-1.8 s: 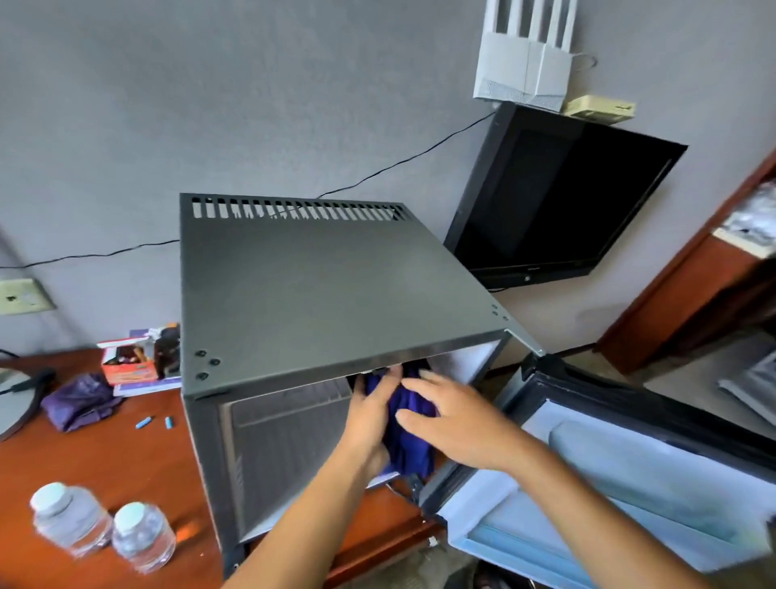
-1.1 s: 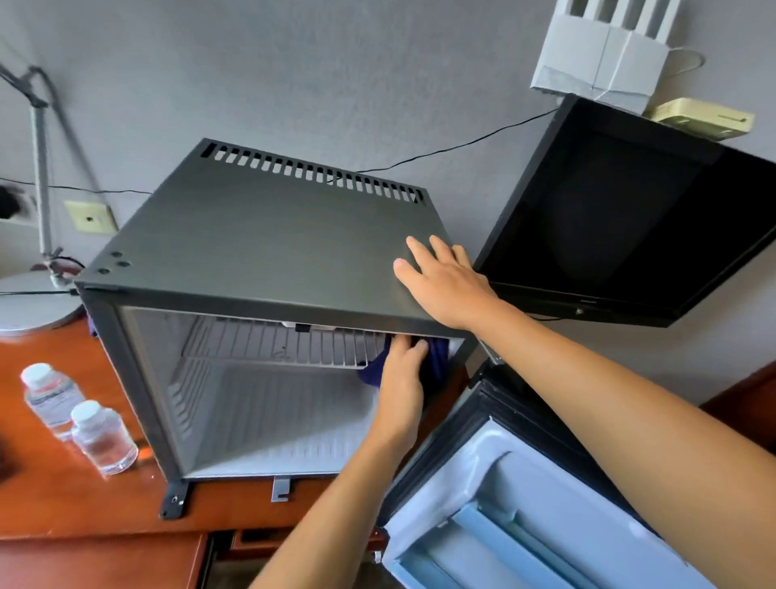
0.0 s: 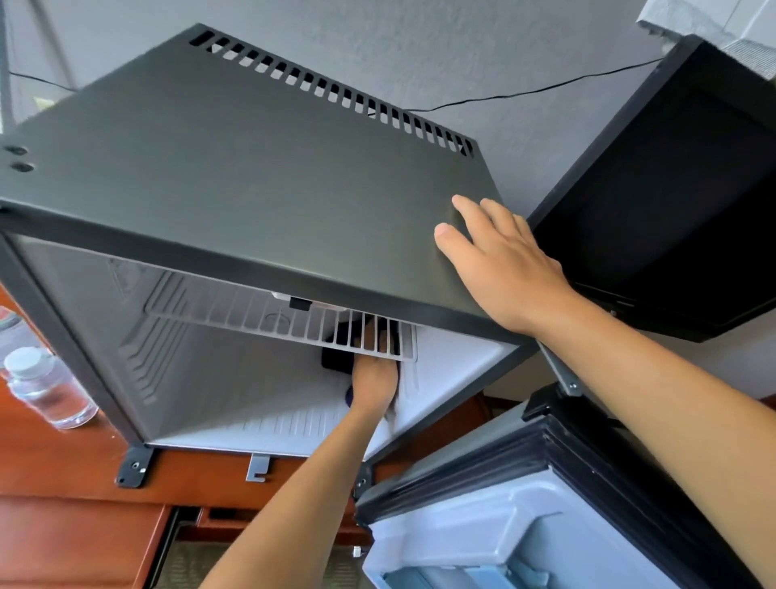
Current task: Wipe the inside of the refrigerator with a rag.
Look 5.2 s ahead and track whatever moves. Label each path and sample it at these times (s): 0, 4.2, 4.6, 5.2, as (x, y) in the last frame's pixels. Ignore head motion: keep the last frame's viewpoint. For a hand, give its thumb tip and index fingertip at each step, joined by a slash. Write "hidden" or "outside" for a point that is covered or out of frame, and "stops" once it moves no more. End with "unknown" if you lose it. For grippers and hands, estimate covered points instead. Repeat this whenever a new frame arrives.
blue rag: (346, 356) hidden hidden (372, 440)
left hand: (385, 355)/(379, 344) (239, 398)/(254, 306) unknown

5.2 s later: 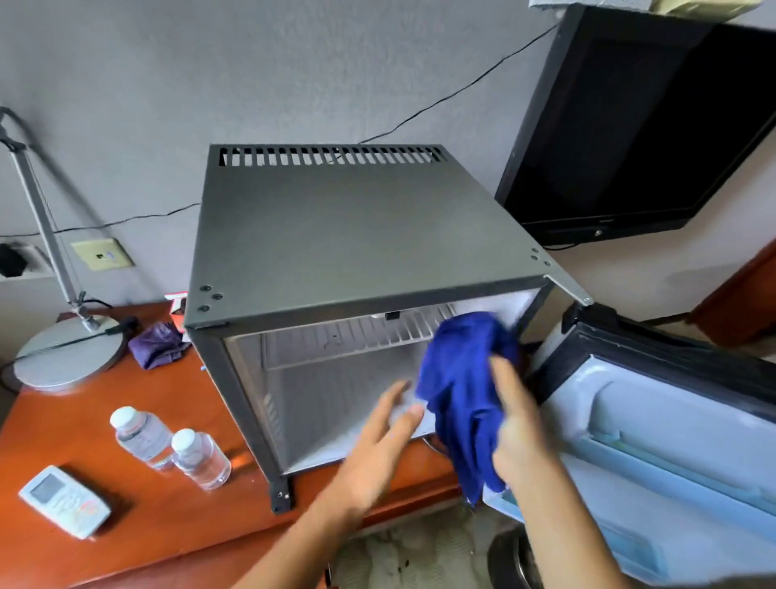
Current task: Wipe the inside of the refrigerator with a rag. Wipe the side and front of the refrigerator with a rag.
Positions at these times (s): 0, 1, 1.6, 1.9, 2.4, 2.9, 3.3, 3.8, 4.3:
blue rag: (467, 389) (523, 337) (457, 437) (475, 437) (325, 549) outside outside outside outside
mini refrigerator door: (655, 455) (655, 455) (655, 455) (655, 455) (682, 497) (529, 553) (393, 467) (394, 398) (388, 416)
clear water bottle with white cap: (201, 459) (201, 459) (201, 459) (201, 459) (201, 459) (201, 459) (201, 459) (201, 459) (178, 458)
left hand: (396, 384)/(412, 377) (545, 376)/(547, 387) (462, 455)/(466, 457) (472, 470)/(461, 466) outside/(304, 545) outside outside outside outside
right hand: (476, 355)/(461, 366) (448, 248)/(448, 218) (451, 247)/(449, 214) (500, 283)/(484, 232) (669, 373)/(692, 378) (593, 447)/(585, 386) (454, 400)/(484, 335) (391, 364)/(450, 292) (92, 509)/(54, 490)

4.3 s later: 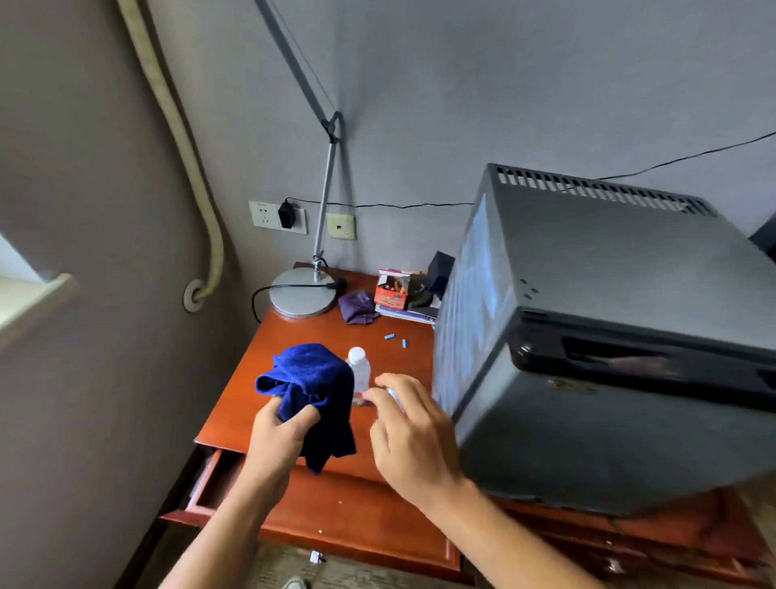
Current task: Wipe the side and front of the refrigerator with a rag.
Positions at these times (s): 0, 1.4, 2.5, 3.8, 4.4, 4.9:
blue rag: (313, 392) (222, 337) (338, 298) (471, 315) (468, 185) (473, 365)
clear water bottle with white cap: (390, 401) (324, 363) stops
clear water bottle with white cap: (358, 373) (296, 336) stops
left hand: (317, 414)/(311, 416) (220, 352)/(212, 360) (343, 305)/(362, 310) (501, 313)/(498, 316) (482, 163)/(480, 187) (484, 351)/(475, 365)
right hand: (391, 411)/(374, 388) (295, 338)/(317, 329) (347, 300)/(363, 270) (537, 243)/(531, 229) stops

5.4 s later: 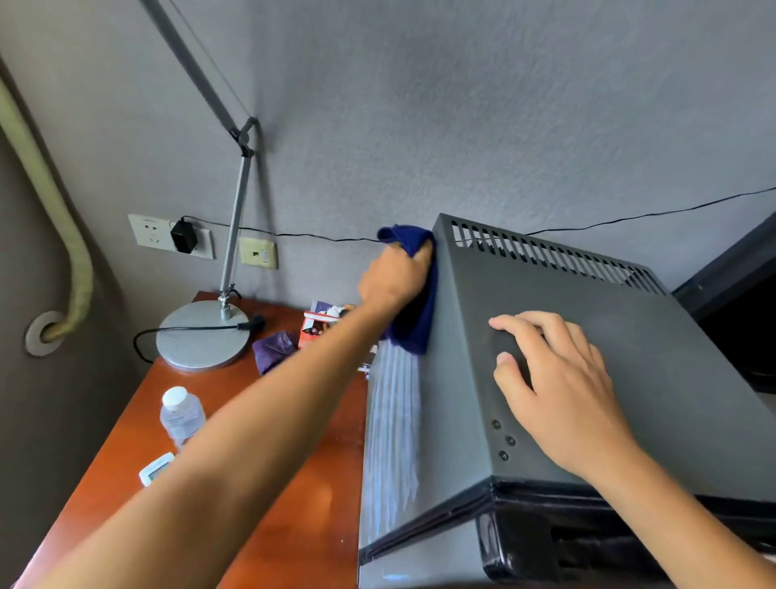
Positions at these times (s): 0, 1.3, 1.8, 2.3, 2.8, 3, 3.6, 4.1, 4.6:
blue rag: (412, 289) (346, 543) (407, 526) (358, 573) (416, 553) (410, 525) (397, 294) (388, 529) (387, 331)
left hand: (429, 241)/(414, 264) (358, 504)/(352, 509) (402, 466)/(404, 509) (356, 541)/(360, 571) (414, 510)/(403, 554) (411, 464)/(392, 511) (402, 262)/(393, 285) (404, 520)/(386, 545) (399, 294)/(385, 315)

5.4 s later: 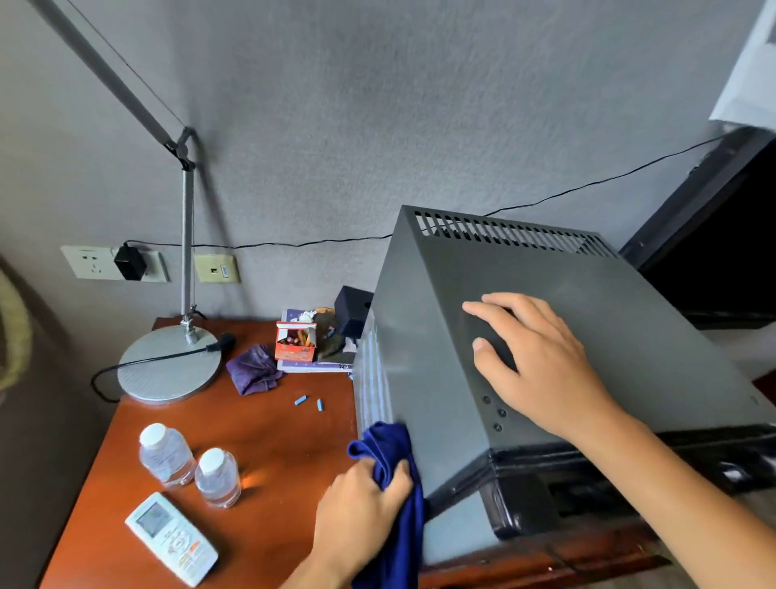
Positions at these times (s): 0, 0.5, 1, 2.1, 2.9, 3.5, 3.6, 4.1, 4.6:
blue rag: (394, 492) (382, 502) (352, 514) (348, 495) (393, 469) (361, 323) (364, 349) (374, 442) (352, 451)
left hand: (407, 467)/(377, 496) (387, 447)/(374, 486) (359, 476)/(349, 463) (357, 453)/(350, 459) (393, 438)/(393, 457) (365, 298)/(359, 313) (369, 323)/(361, 339) (375, 405)/(367, 424) (354, 421)/(348, 429)
right hand: (482, 342)/(468, 308) (482, 339)/(468, 306) (483, 339)/(467, 305) (482, 339)/(465, 306) (482, 344)/(467, 311) (482, 337)/(465, 308) (482, 336)/(464, 308) (395, 286)/(412, 290) (404, 292)/(403, 293)

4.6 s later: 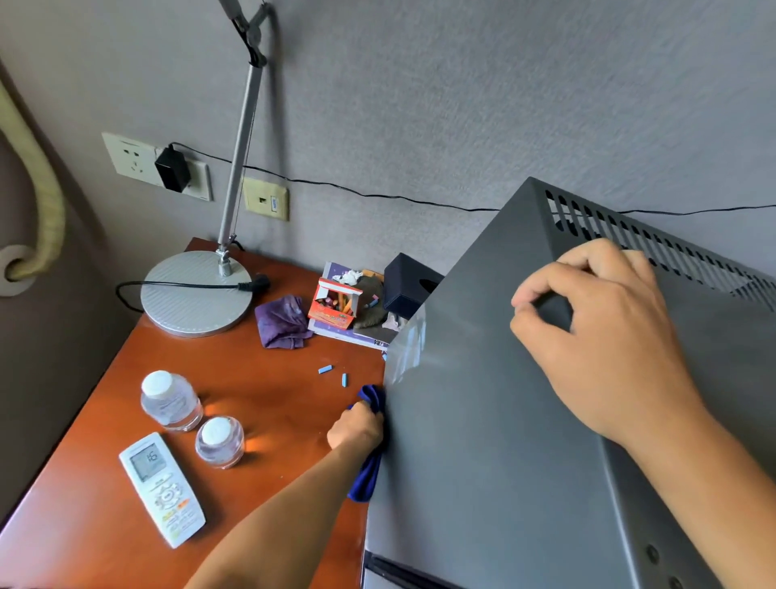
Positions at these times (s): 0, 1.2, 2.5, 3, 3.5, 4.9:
blue rag: (369, 443) (385, 364) hidden hidden hidden outside
left hand: (379, 412)/(369, 417) (386, 342)/(393, 354) unknown
right hand: (521, 312)/(517, 313) (504, 322)/(486, 299) unknown

